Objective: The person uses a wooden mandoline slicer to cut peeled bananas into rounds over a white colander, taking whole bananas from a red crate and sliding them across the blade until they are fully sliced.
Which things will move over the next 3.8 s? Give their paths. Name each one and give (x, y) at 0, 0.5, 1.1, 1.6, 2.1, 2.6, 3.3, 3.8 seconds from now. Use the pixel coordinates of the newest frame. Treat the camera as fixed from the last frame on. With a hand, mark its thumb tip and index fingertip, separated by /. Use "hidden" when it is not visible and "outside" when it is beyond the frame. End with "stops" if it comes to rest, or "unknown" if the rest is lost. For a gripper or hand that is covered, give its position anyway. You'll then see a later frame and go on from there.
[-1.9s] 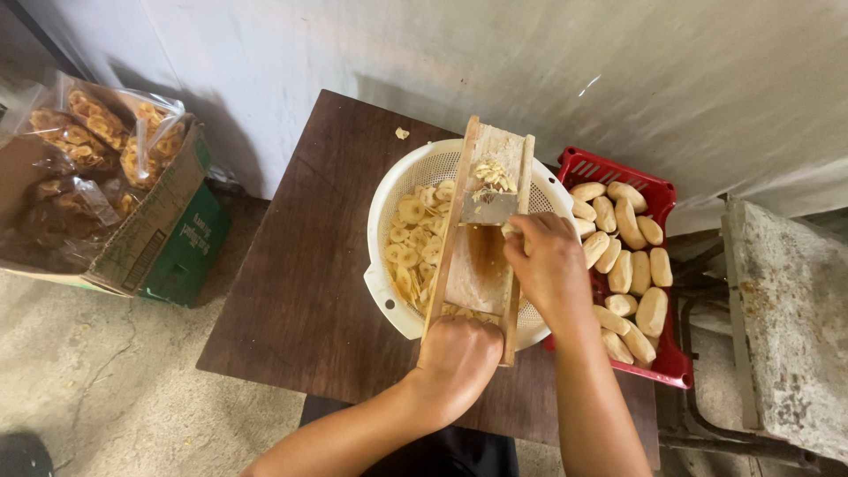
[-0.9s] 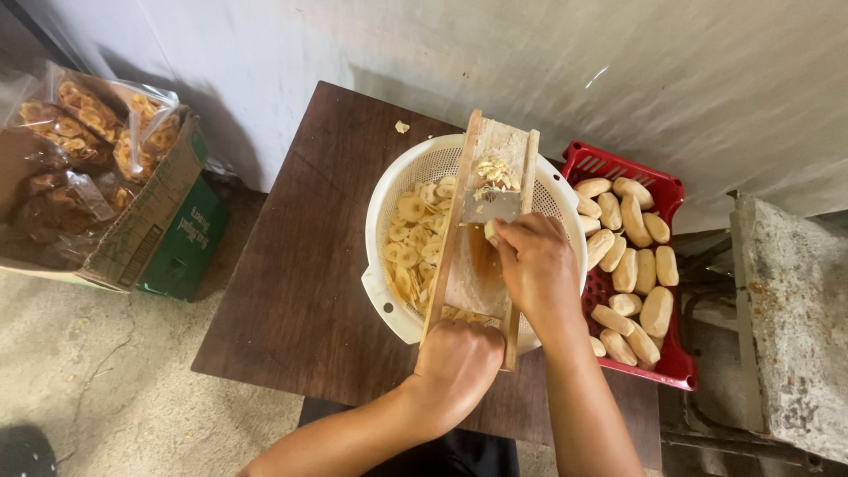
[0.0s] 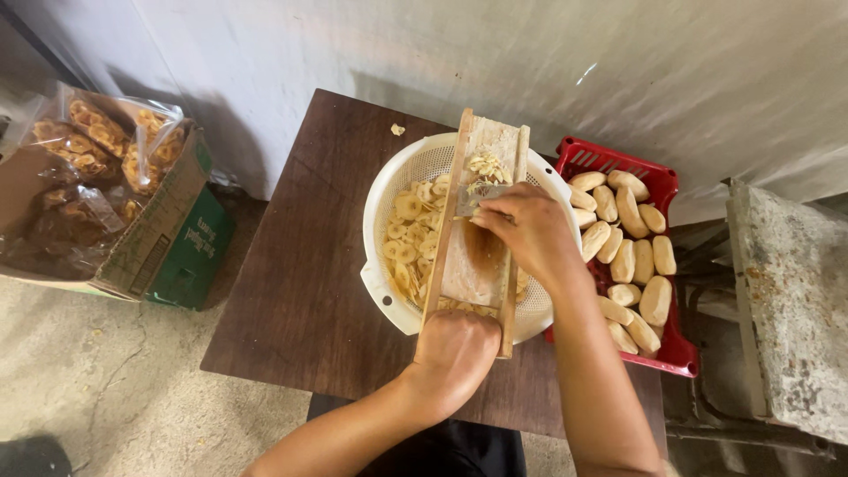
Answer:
peeled banana piece: (481, 212) (481, 205) (491, 200) (484, 218) (479, 210) (478, 210) (478, 205) (476, 194)
right hand: (479, 218)/(484, 205) (482, 204)/(485, 194) (495, 207)/(496, 191) (488, 224)/(488, 214) (474, 215)/(482, 205) (475, 212)/(484, 208) (469, 216)/(481, 200) (474, 200)/(486, 191)

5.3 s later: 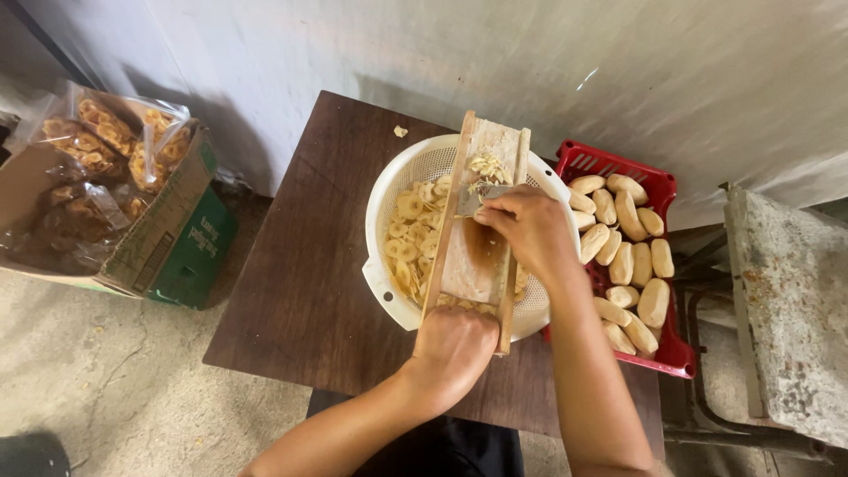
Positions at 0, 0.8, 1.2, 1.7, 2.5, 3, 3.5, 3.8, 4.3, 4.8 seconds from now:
peeled banana piece: (482, 212) (478, 210) (478, 205) (484, 204) (490, 229) (491, 235) (499, 222) (488, 229) (485, 227) (486, 222)
right hand: (483, 216)/(488, 206) (477, 214)/(482, 203) (475, 209)/(480, 197) (483, 210)/(488, 194) (496, 234)/(488, 215) (491, 244)/(492, 223) (500, 223)/(496, 208) (497, 241)/(486, 219) (493, 237)/(483, 220) (490, 227)/(483, 209)

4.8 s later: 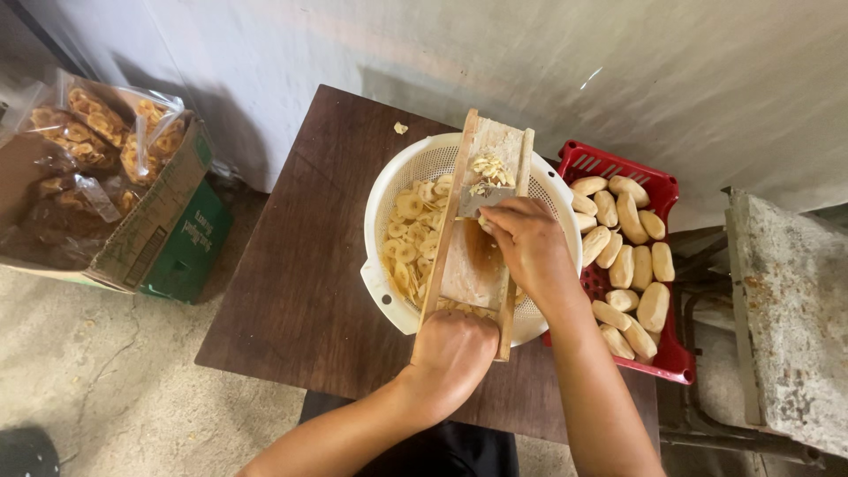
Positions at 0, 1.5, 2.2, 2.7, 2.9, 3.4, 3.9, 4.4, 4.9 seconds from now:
peeled banana piece: (486, 223) (483, 211) (483, 212) (477, 210) (475, 208) (490, 224) stops
right hand: (491, 228)/(484, 210) (490, 222)/(483, 198) (483, 220)/(483, 200) (475, 217)/(479, 203) (474, 211)/(484, 203) (490, 222)/(500, 220) (493, 231)/(488, 219) (497, 236)/(488, 213) (489, 226)/(486, 211)

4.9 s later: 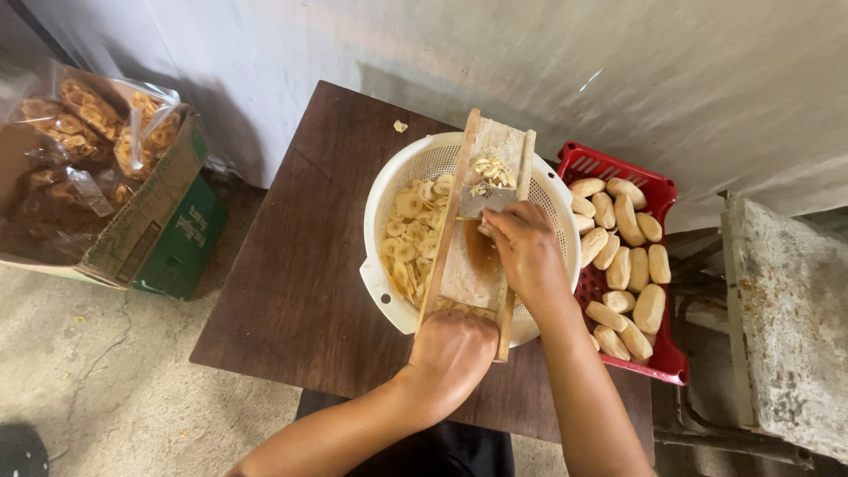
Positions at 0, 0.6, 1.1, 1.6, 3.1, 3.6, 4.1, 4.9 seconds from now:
peeled banana piece: (486, 225) (485, 218) (486, 217) (483, 215) (480, 208) (485, 214) (498, 219) (488, 230)
right hand: (490, 227)/(487, 213) (484, 222)/(490, 211) (485, 227)/(490, 209) (492, 222)/(497, 209) (477, 203)/(489, 199) (490, 216)/(494, 206) (501, 219)/(509, 206) (491, 238)/(490, 221)

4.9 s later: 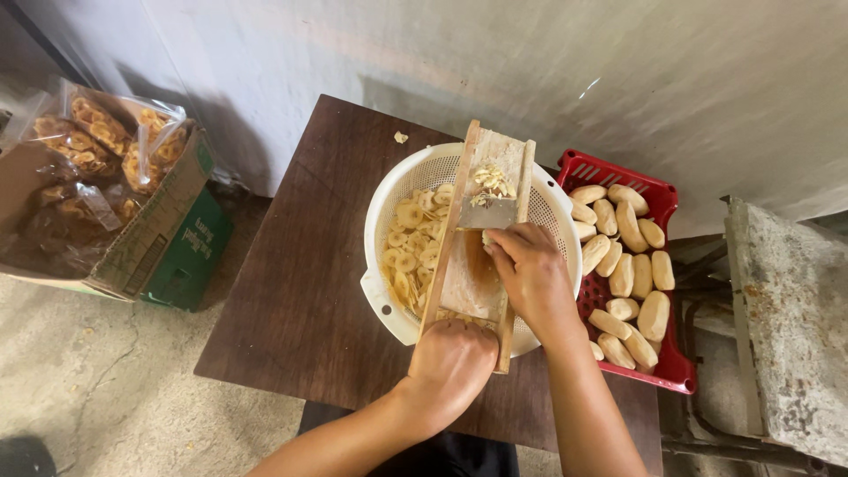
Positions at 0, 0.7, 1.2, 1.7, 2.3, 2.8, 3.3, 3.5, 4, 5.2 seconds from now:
peeled banana piece: (489, 240) (486, 229) (482, 222) (481, 222) (481, 224) (484, 223) (484, 221) (480, 218) (486, 208) (534, 250)
left hand: (477, 349)/(473, 353) (477, 349)/(474, 355) (473, 348)/(472, 353) (473, 349)/(471, 353) (474, 347)/(473, 352) (476, 348)/(474, 351) (476, 348)/(473, 352) (475, 348)/(472, 352) (476, 347)/(473, 351) (506, 364)/(487, 326)
right hand: (492, 248)/(491, 231) (487, 230)/(488, 217) (479, 225)/(489, 219) (479, 224)/(494, 223) (476, 225)/(495, 225) (483, 227)/(488, 217) (483, 226)/(488, 217) (481, 220)/(487, 215) (483, 212)/(492, 206) (536, 261)/(535, 244)

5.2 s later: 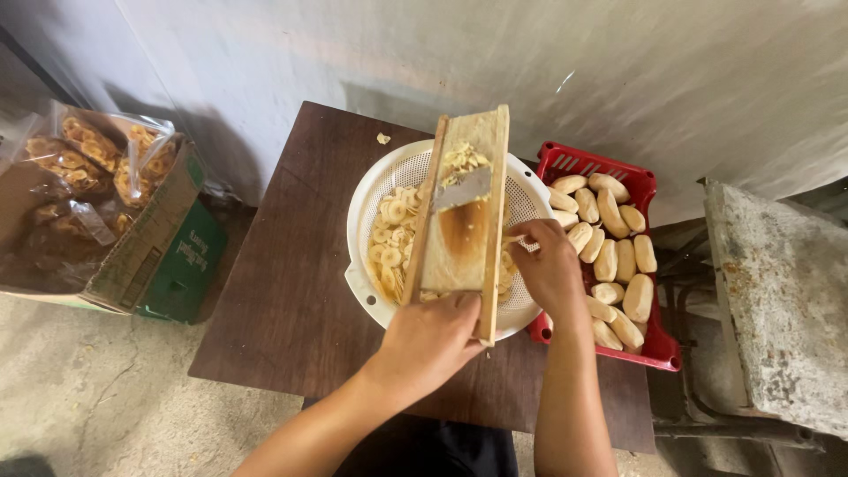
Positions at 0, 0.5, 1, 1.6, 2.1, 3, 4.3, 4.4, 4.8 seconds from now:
wooden mandoline slicer: (460, 223) (474, 207) (474, 218) (474, 196) (471, 196) (471, 196) (453, 260) stops
left hand: (487, 345)/(467, 309) (487, 299)/(470, 293) (503, 321)/(472, 309) (475, 289)/(463, 283) (474, 294)/(465, 287) (457, 279)/(451, 271) (460, 355)/(457, 345) (453, 353)/(449, 349) (465, 359)/(453, 348)
right hand: (515, 249)/(513, 233) (471, 218)/(459, 204) (480, 219)/(468, 198) (478, 211)/(475, 207) (465, 207)/(461, 197) (496, 209)/(485, 201) (590, 246)/(595, 236) (600, 250)/(606, 241) (569, 242)/(602, 228)

